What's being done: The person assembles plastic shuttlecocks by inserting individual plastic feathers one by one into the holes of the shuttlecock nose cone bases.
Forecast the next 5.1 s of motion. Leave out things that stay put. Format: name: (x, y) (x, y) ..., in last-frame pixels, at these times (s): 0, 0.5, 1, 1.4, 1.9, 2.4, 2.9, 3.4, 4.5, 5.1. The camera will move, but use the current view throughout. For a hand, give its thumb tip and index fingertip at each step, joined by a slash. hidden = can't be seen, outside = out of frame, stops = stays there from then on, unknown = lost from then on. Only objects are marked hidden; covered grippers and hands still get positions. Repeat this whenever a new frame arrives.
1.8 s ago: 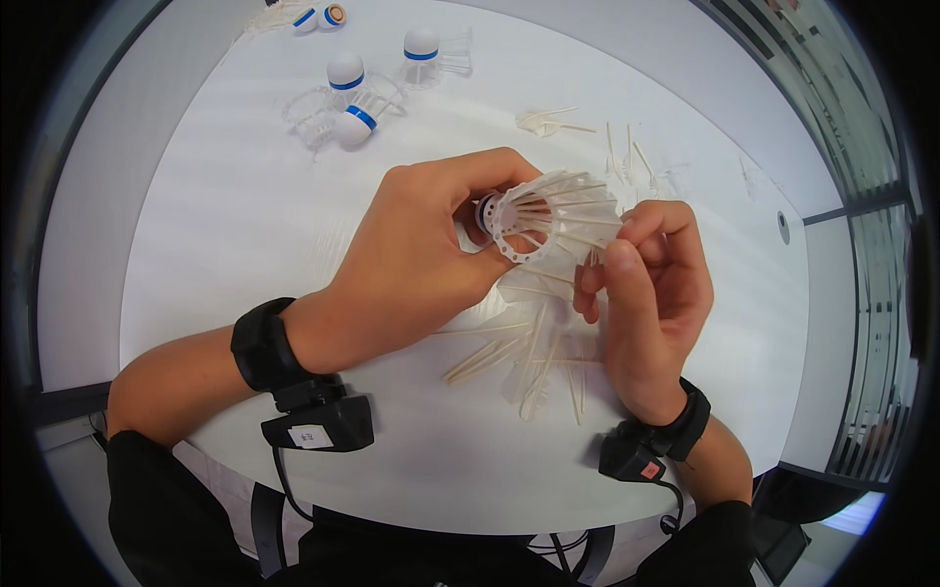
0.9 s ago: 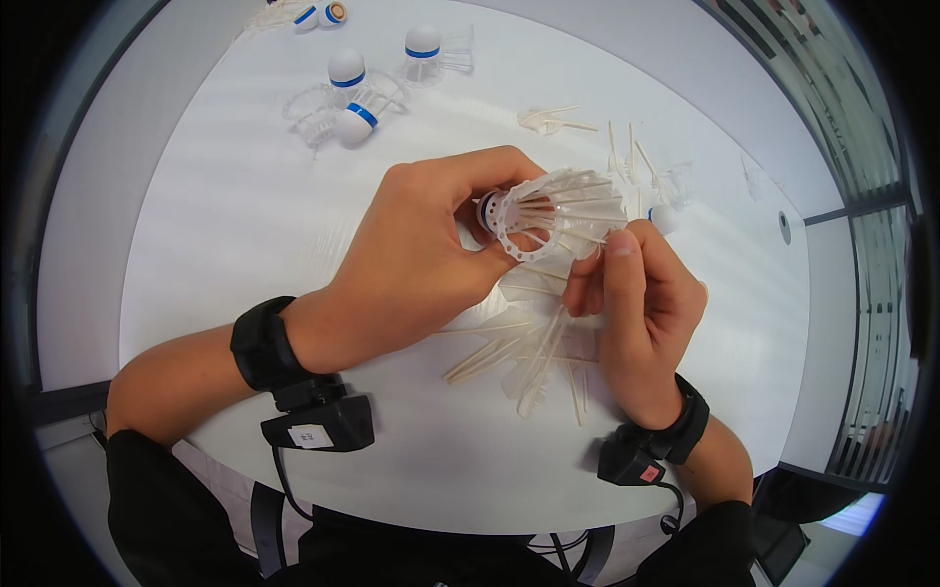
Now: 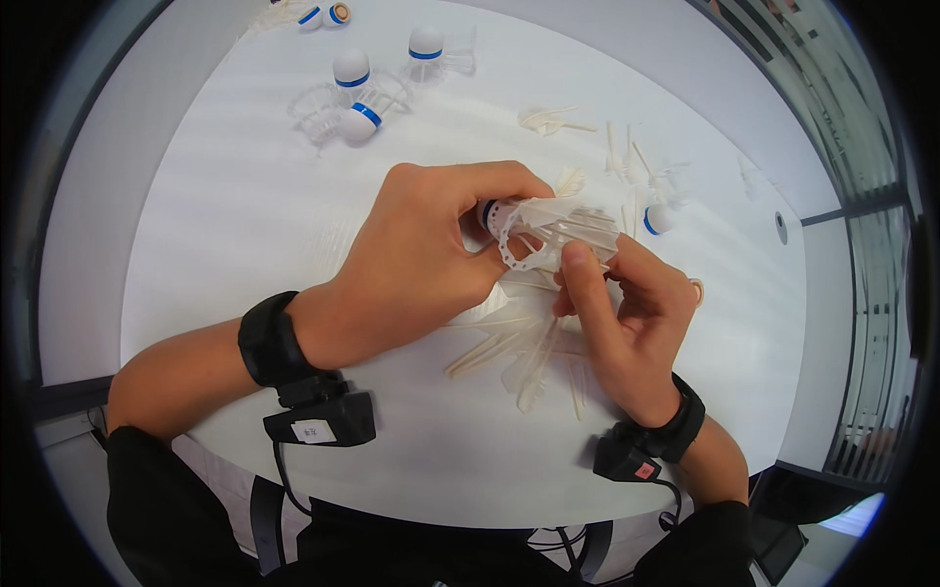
white feathered shuttlecock with blue band: (543, 230) (553, 211) (506, 148) (505, 149) (517, 149) (513, 145) (515, 153) (522, 154) stops
white plastic feather: (560, 252) (588, 240) hidden hidden hidden hidden hidden hidden hidden hidden
white plastic feather: hidden hidden hidden hidden hidden (563, 269) (561, 277) (559, 281) (579, 291) (536, 309)
left hand: (507, 245)/(535, 214) (524, 254)/(529, 212) (525, 207)/(520, 177) (520, 205)/(517, 178) (533, 204)/(524, 182) (528, 201)/(518, 181) (530, 207)/(520, 187) (527, 218)/(526, 188) stops
right hand: (563, 252)/(582, 302) (637, 223)/(592, 273) (565, 247)/(578, 198) (518, 286)/(518, 223) (541, 275)/(529, 249) (531, 270)/(542, 251) (530, 276)/(536, 259) (528, 281)/(529, 271) (579, 251)/(566, 224) (554, 271)/(541, 260)

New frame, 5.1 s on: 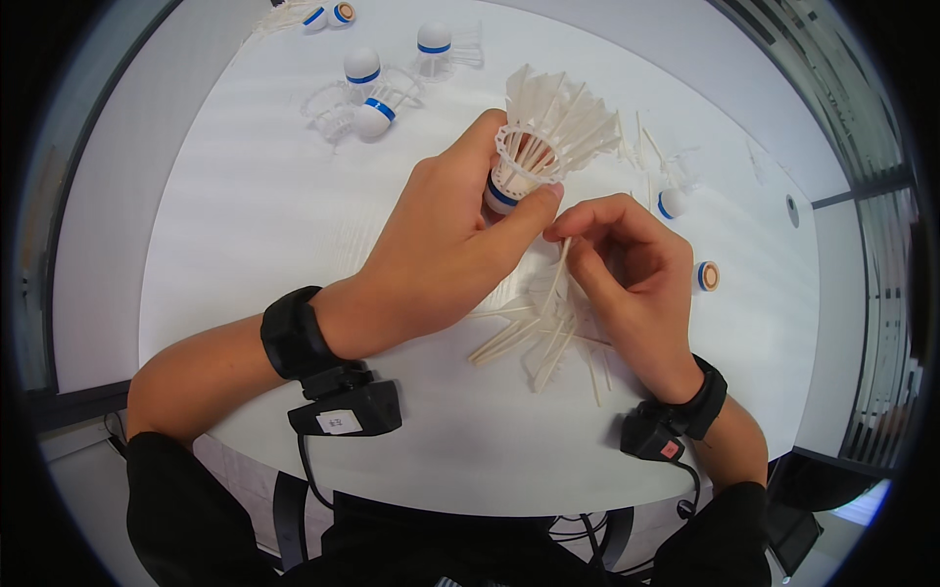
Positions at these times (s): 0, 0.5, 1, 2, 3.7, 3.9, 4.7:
white plastic feather: (555, 286) (549, 291) (550, 291) (548, 294) (549, 293) (549, 294) (640, 231)
right hand: (572, 248)/(559, 237) (566, 252)/(553, 245) (566, 252)/(553, 246) (567, 254)/(550, 247) (565, 254)/(551, 250) (564, 256)/(551, 249) (589, 221)/(579, 204)

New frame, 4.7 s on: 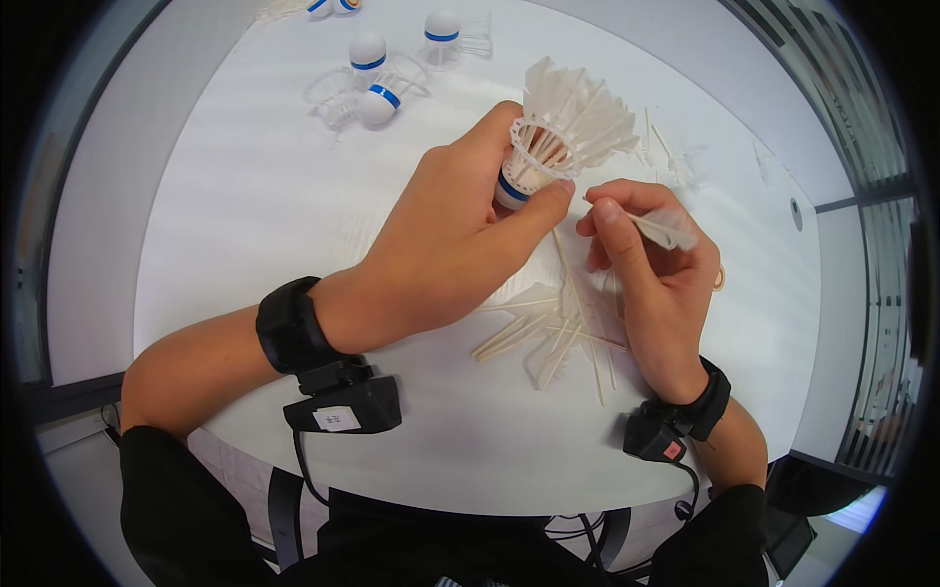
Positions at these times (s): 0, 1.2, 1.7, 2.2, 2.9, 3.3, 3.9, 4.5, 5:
right hand: (598, 213)/(588, 197) (591, 221)/(574, 211) (588, 225)/(571, 214) (585, 225)/(571, 216) (584, 227)/(569, 218) stops

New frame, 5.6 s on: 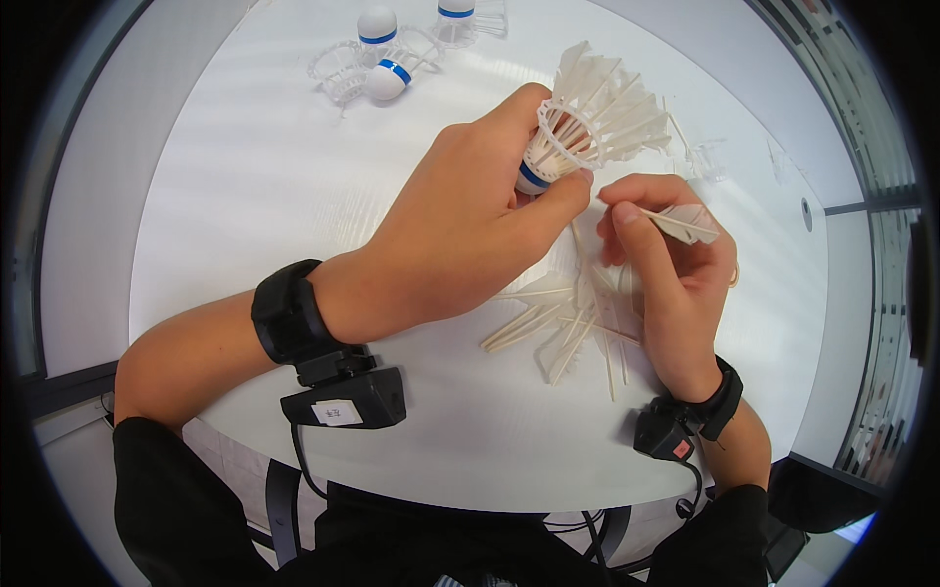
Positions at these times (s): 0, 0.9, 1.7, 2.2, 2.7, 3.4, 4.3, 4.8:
white feathered shuttlecock with blue band: (582, 119) (580, 126) (584, 110) (588, 121) (592, 128) (594, 134) stops
white plastic feather: (673, 220) (704, 190) (695, 181) (695, 178) (697, 181) (694, 180) stops
left hand: (571, 185)/(568, 147) (567, 189)/(573, 149) (542, 161)/(567, 147) (558, 178)/(564, 146) (559, 183)/(567, 143) (563, 188)/(570, 151) stops
right hand: (618, 216)/(606, 196) (658, 189)/(641, 165) (654, 189)/(638, 180) (657, 190)/(640, 179) (658, 191)/(639, 183) (656, 189)/(636, 173) (652, 193)/(632, 182) (653, 196)/(632, 191)

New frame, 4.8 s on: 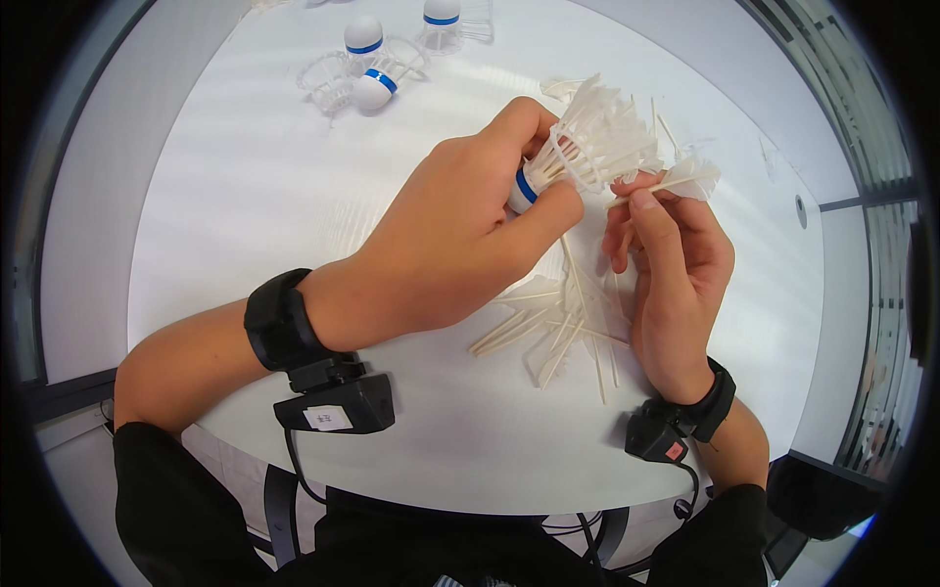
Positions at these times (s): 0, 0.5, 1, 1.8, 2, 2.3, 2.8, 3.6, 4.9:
right hand: (638, 198)/(619, 194) (635, 203)/(618, 206) (630, 205)/(614, 209) (631, 204)/(620, 215) stops

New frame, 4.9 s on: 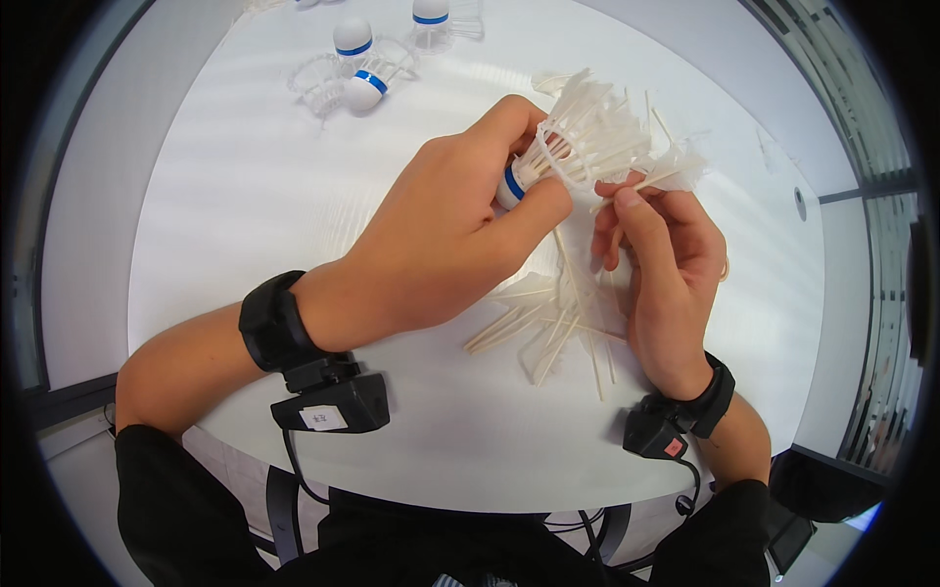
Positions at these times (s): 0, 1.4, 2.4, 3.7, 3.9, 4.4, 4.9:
white feathered shuttlecock with blue band: (571, 139) (542, 154) (536, 125) (544, 106) (546, 112) (550, 102) (550, 100)
white plastic feather: (660, 176) (622, 171) (624, 147) (626, 138) (627, 142) (634, 138) (661, 138)
left hand: (537, 192)/(547, 163) (537, 206)/(531, 146) (542, 150)/(524, 98) (534, 142)/(520, 99) (540, 139)/(525, 93) (542, 139)/(525, 94) (542, 130)/(541, 115)
right hand: (619, 200)/(608, 209) (580, 191)/(566, 187) (599, 155)/(584, 150) (589, 166)/(574, 160) (593, 162)/(577, 157) (598, 167)/(579, 158) (626, 157)/(590, 156)

